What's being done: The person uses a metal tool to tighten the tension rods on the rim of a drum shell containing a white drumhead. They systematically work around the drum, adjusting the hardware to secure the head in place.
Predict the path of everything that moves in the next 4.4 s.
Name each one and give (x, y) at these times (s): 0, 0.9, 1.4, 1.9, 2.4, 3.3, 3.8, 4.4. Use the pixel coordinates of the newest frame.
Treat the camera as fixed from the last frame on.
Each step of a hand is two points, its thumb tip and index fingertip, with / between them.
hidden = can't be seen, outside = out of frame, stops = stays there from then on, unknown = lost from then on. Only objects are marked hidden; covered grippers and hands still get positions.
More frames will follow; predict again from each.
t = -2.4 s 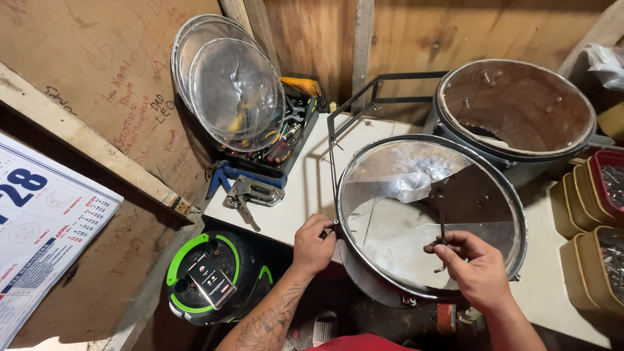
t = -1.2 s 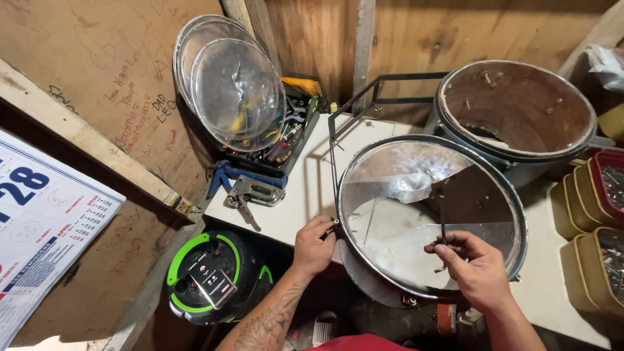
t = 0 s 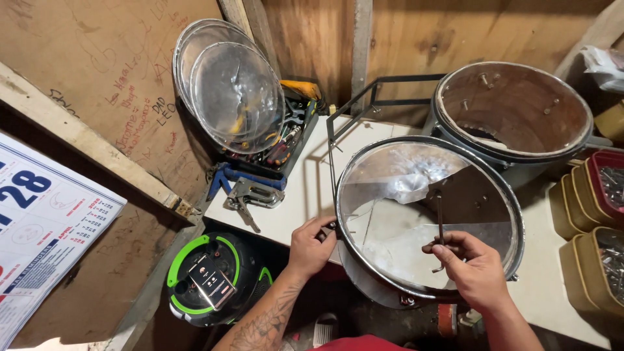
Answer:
thin metal rod tool: (440, 222) (558, 276) outside (560, 316) (505, 309) (387, 295) (396, 299) (396, 301)
tension rod with black clamp: (326, 231) (494, 221) hidden hidden hidden hidden hidden hidden
left hand: (332, 232)/(337, 216) (499, 229)/(505, 224) outside outside (440, 350)/(434, 334) (372, 293)/(371, 290) (382, 298)/(383, 295) (382, 303)/(384, 297)
right hand: (436, 248)/(436, 242) (528, 294)/(519, 286) outside (551, 345)/(540, 342) (450, 349)/(452, 350) (471, 337)/(453, 327) (493, 338)/(478, 334) (476, 350)/(464, 350)

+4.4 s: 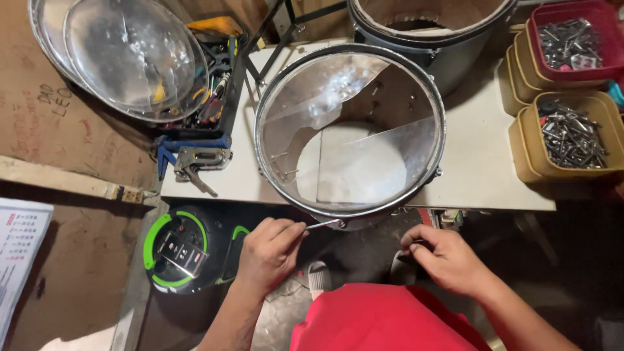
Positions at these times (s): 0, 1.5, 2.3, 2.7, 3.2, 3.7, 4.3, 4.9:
thin metal rod tool: (318, 225) hidden (340, 255) (331, 233) (320, 208) (345, 245) (318, 207) (310, 214)
left hand: (305, 231)/(305, 225) (421, 209)/(434, 195) (335, 308)/(324, 300) (373, 228)/(380, 214) (318, 203)/(314, 196) (334, 283)/(343, 266) (304, 204)/(301, 198) (293, 217)/(286, 209)
right hand: (414, 246)/(404, 248) (341, 226)/(343, 214) (343, 230)/(346, 225) (341, 227)/(365, 227) (340, 227)/(346, 222) stops

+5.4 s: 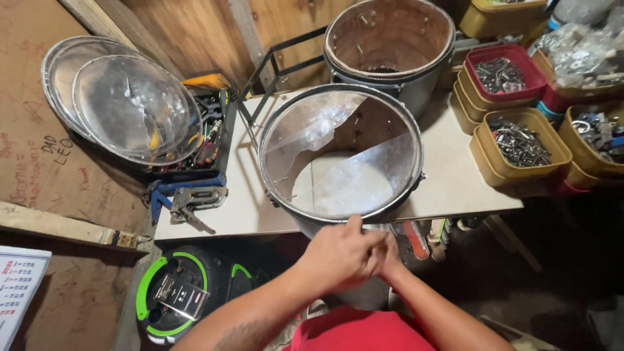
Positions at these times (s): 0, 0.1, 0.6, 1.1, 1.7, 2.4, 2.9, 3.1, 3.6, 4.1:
thin metal rod tool: (358, 211) (364, 210) (399, 202) (379, 200) (343, 219) (336, 218) (331, 217) (329, 217) (356, 246) hidden
left hand: (381, 248)/(382, 239) (371, 232)/(381, 208) (366, 216)/(369, 214) (346, 200)/(359, 195) (341, 209)/(334, 210) (368, 264)/(366, 261) (348, 194)/(338, 194) (322, 220)/(312, 212) (370, 281)/(367, 274) (356, 195)/(351, 180)

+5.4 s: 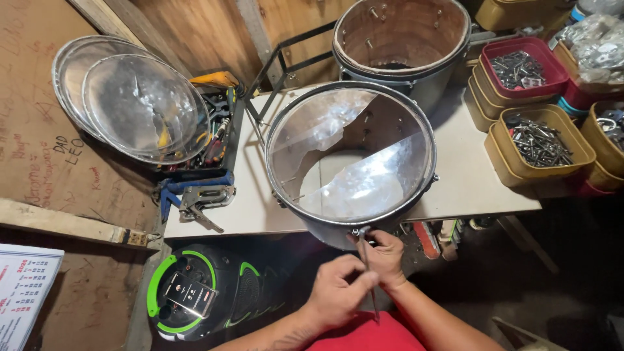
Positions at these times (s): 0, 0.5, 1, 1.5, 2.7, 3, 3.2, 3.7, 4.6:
drum with torn clear head: (350, 157) (350, 157) (342, 157) (328, 154) (329, 152) (332, 151) (331, 151) (325, 156) (322, 152)
thin metal rod tool: (370, 278) (300, 242) (279, 205) (258, 206) (306, 233) (307, 237) (309, 243) (302, 241) (294, 230)
tension rod with black clamp: (360, 233) (355, 232) (346, 228) (325, 223) (320, 225) (320, 224) (319, 227) (319, 229) (326, 217)
left hand: (374, 275)/(367, 281) (315, 239)/(315, 242) (296, 198)/(289, 221) (275, 201)/(268, 211) (324, 228)/(320, 237) (323, 229)/(320, 229) (321, 229)/(322, 238) (322, 232)/(315, 234) (299, 230)/(300, 224)
right hand: (351, 236)/(368, 250) (354, 237)/(352, 233) (342, 230)/(343, 233) (330, 232)/(330, 236) (398, 241)/(396, 238) (391, 247)/(389, 244) (393, 252)/(391, 250) (373, 260)/(371, 255) (326, 225)/(326, 224)

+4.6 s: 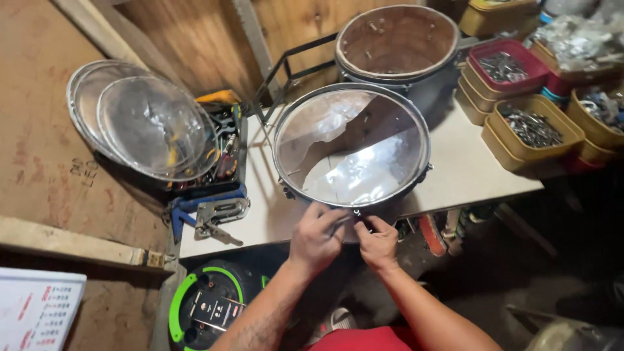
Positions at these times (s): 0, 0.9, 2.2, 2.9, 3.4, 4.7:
thin metal rod tool: (340, 221) (325, 189) (334, 198) (344, 207) (362, 215) (367, 212)
left hand: (344, 221)/(345, 215) (335, 188)/(339, 192) (335, 207)/(333, 201) (345, 209)/(347, 204) (350, 216)/(355, 215) (353, 216)/(357, 213)

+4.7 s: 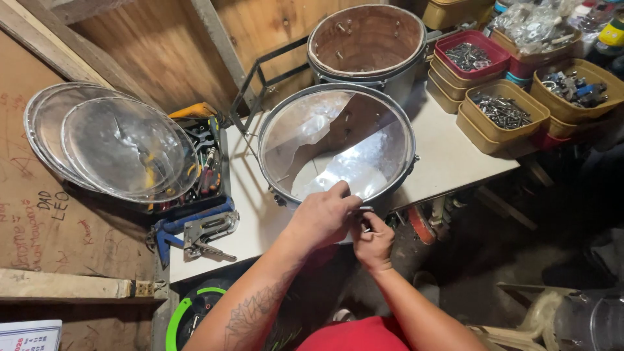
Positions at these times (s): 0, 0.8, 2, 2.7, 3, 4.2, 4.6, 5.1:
thin metal rod tool: (364, 208) (342, 197) (362, 208) (363, 210) (362, 208) (421, 221) hidden hidden
tension rod with black clamp: (361, 215) (353, 213) (361, 217) (362, 219) (362, 218) (443, 226) (483, 206) (515, 115)
left hand: (350, 213)/(355, 210) (343, 202)/(344, 196) (349, 206)/(351, 208) (357, 213)/(353, 206) (352, 208)/(352, 206) (430, 224)/(430, 215) (474, 210)/(465, 193) unknown
right hand: (353, 219)/(353, 217) (352, 218)/(356, 217) (353, 225)/(355, 217) (355, 222)/(356, 214) (354, 224)/(356, 218) (434, 228)/(428, 225) (484, 207)/(481, 208) (516, 112)/(512, 120)

